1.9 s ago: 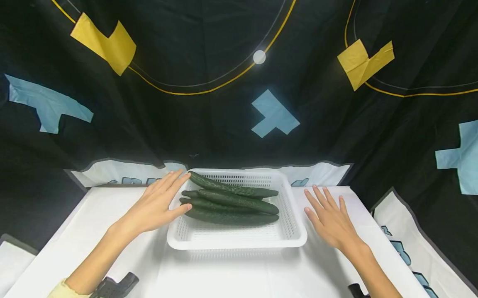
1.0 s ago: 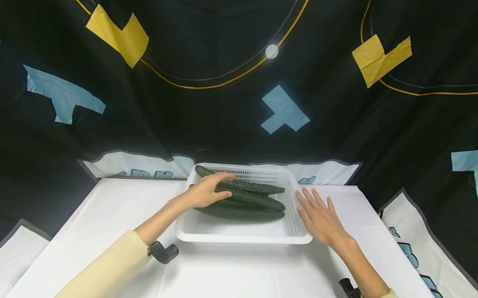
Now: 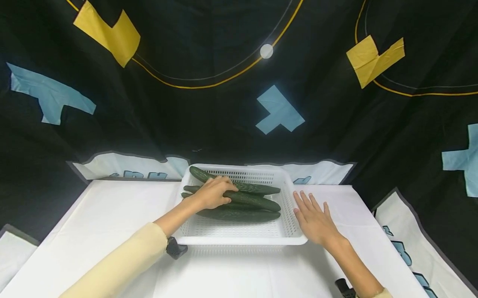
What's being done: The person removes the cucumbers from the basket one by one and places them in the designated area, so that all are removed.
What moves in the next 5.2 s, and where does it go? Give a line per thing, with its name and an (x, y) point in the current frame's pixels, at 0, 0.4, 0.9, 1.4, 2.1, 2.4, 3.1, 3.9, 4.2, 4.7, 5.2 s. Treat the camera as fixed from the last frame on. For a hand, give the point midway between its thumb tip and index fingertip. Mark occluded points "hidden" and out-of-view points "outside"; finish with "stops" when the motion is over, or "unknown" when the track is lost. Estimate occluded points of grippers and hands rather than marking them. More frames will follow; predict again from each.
dark green cucumber: (240, 199) (241, 200) (235, 200) (205, 178) (148, 193) (141, 206) (136, 220) stops
left hand: (229, 195) (230, 196) (223, 196) (188, 183) (136, 198) (130, 211) (128, 219) (119, 210) (124, 181) (175, 159) (220, 170)

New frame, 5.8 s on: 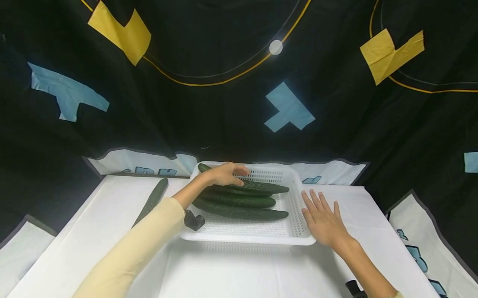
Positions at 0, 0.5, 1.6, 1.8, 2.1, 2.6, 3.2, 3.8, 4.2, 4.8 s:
long bumpy green cucumber: (243, 185) (243, 184) (232, 175) (225, 173) (209, 172) (164, 182) (130, 208) (126, 221) stops
left hand: (241, 178) (238, 182) (230, 175) (223, 172) (206, 171) (164, 178) (133, 198) (128, 206) stops

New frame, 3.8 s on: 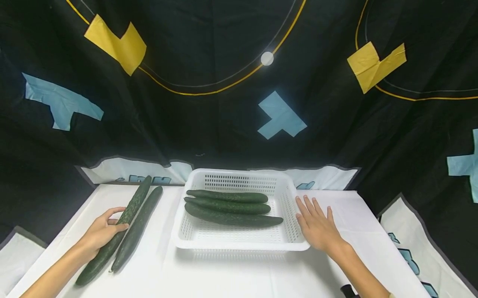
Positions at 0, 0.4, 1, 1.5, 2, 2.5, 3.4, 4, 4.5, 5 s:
left hand: (122, 214) (123, 217) (123, 217) (122, 213) (131, 190) (179, 169) (229, 173) (232, 190) (228, 195) (231, 191)

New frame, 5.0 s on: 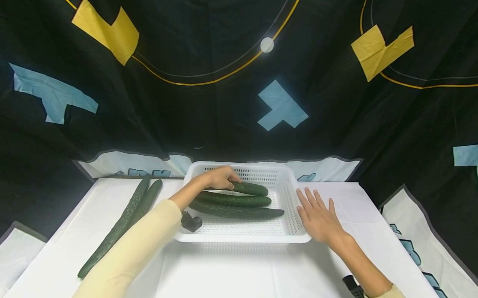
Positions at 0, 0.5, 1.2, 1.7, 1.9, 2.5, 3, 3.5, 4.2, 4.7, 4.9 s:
tapered green cucumber: (232, 186) (225, 176) (183, 174) (131, 193) (111, 206) (96, 227) (91, 233) (92, 236) (87, 243) stops
left hand: (231, 185) (223, 176) (181, 173) (135, 185) (120, 193) (99, 210) (95, 214) (97, 219) (129, 187) (217, 185) (227, 189)

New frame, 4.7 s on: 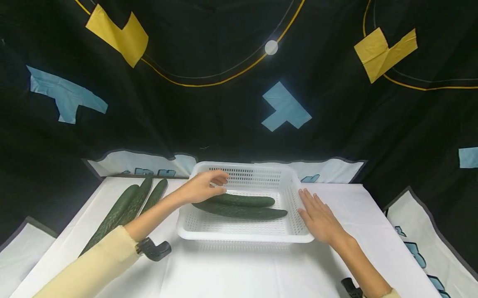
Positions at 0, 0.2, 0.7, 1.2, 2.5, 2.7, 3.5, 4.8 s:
slightly curved green cucumber: (232, 199) (232, 199) (232, 201) (232, 200) (190, 180) (165, 184) (89, 218) (86, 232)
left hand: (222, 184) (231, 189) (229, 197) (229, 197) (183, 178) (162, 181) (93, 204) (91, 218)

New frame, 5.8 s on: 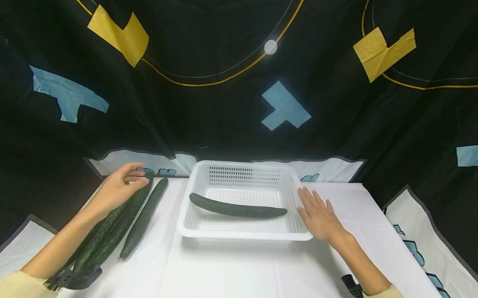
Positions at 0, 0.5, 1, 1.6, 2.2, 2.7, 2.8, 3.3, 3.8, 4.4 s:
long smooth dark green cucumber: (237, 210) (237, 210) (237, 210) (237, 210) (237, 210) (237, 210) (237, 210) (240, 199) (221, 185) (161, 197)
left hand: (142, 173) (212, 169) (241, 185) (245, 200) (241, 206) (240, 208) (240, 207) (241, 197) (224, 181) (173, 180)

